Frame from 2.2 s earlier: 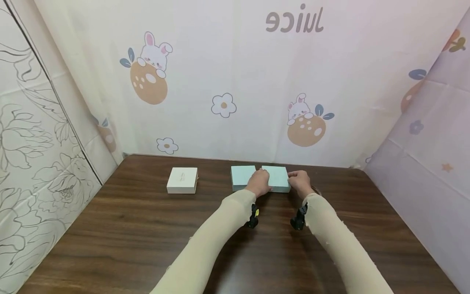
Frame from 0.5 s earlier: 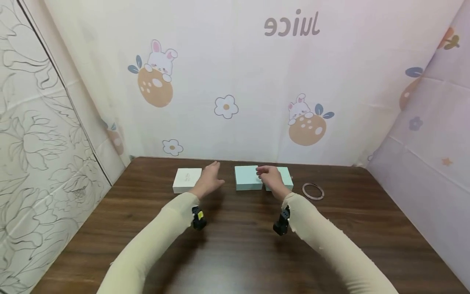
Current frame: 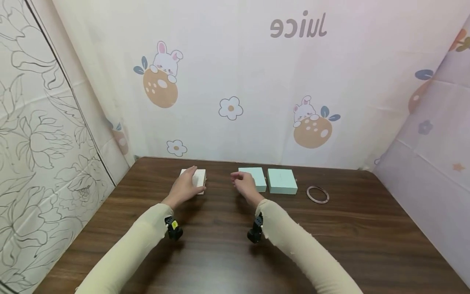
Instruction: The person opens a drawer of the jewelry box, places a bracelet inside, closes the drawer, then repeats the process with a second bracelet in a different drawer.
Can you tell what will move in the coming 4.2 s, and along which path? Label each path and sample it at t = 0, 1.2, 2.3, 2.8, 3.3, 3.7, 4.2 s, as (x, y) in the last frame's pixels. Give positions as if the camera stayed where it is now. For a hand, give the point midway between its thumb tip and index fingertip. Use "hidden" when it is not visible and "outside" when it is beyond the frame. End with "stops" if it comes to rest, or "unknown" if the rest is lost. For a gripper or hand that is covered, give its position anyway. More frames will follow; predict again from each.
white jewelry box with sliding drawer: (194, 180) (193, 181) (209, 185) (235, 200) (251, 212) stops
left hand: (207, 177) (197, 183) (213, 189) (236, 203) (251, 214) stops
right hand: (240, 179) (208, 181) (227, 189) (255, 204) (271, 217) (273, 221) (275, 218)

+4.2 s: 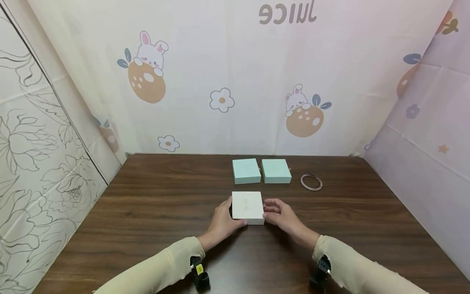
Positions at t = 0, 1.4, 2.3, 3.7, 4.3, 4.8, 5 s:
right hand: (271, 209) (270, 207) (272, 208) (280, 209) (283, 209) stops

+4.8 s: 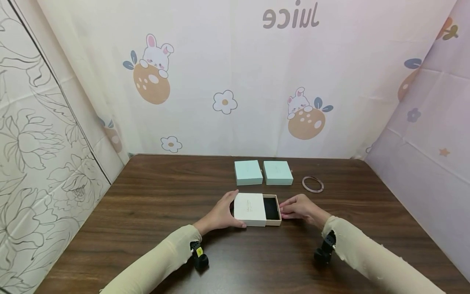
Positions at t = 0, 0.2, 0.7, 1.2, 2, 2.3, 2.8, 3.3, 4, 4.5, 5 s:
right hand: (288, 210) (289, 211) (291, 211) (292, 211) (297, 212) (298, 212) (299, 212) (311, 199) (329, 175) (331, 176) (330, 181)

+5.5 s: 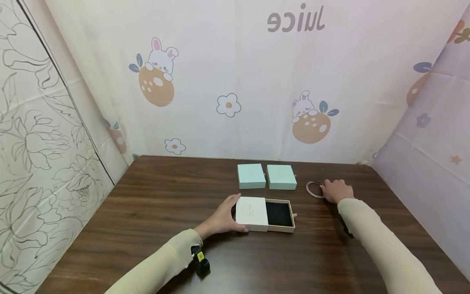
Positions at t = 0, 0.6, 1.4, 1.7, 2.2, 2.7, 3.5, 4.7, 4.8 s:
pale pink bangle bracelet: (316, 189) (317, 190) (313, 192) (311, 192) (306, 196) (296, 203) (284, 211) (280, 215) (280, 215)

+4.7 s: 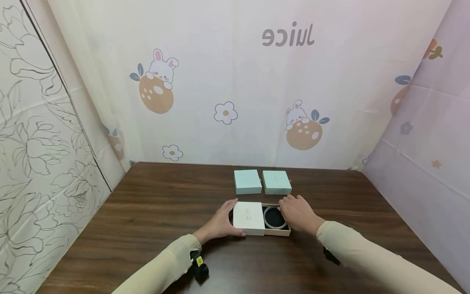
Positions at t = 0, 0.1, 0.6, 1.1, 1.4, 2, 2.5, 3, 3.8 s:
right hand: (290, 212) (290, 212) (287, 212) (287, 212) (289, 208) (300, 211) (296, 219) (296, 221) (292, 218)

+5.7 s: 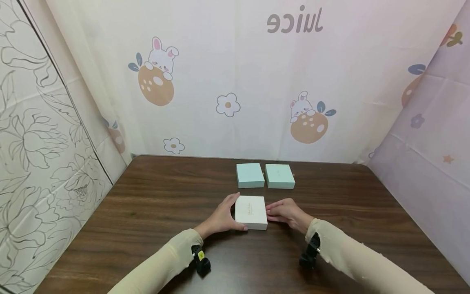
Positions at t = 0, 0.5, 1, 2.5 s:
white jewelry box with sliding drawer: (251, 212) (251, 212) (245, 209) (218, 172)
left hand: (251, 211) (250, 210) (244, 207) (217, 171)
right hand: (274, 212) (273, 210) (266, 208) (237, 172)

